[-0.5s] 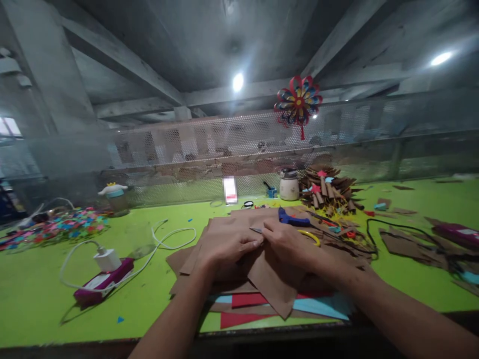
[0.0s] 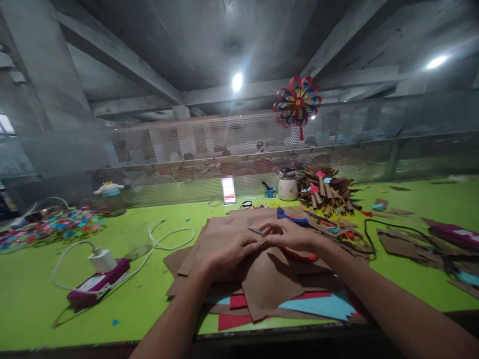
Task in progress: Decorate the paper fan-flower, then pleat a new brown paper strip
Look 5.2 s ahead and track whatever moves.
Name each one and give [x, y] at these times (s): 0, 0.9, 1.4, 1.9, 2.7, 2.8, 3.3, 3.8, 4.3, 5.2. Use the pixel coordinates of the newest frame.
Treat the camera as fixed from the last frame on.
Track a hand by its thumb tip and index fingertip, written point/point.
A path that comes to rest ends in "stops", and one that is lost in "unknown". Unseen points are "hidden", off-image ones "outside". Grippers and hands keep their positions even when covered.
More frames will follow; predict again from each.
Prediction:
brown paper sheet: [269, 282] [268, 284] [268, 282] [271, 276] [265, 262] [266, 261] [271, 268] [256, 273] [265, 282] [270, 272]
right hand: [267, 241]/[261, 238] [266, 248]/[275, 254] [267, 253]/[268, 258] [266, 248]/[270, 254] [272, 235]/[272, 240] [273, 235]/[272, 239] [277, 261]/[263, 251] [265, 250]/[265, 254] [261, 259]/[261, 260] [277, 258]/[274, 260]

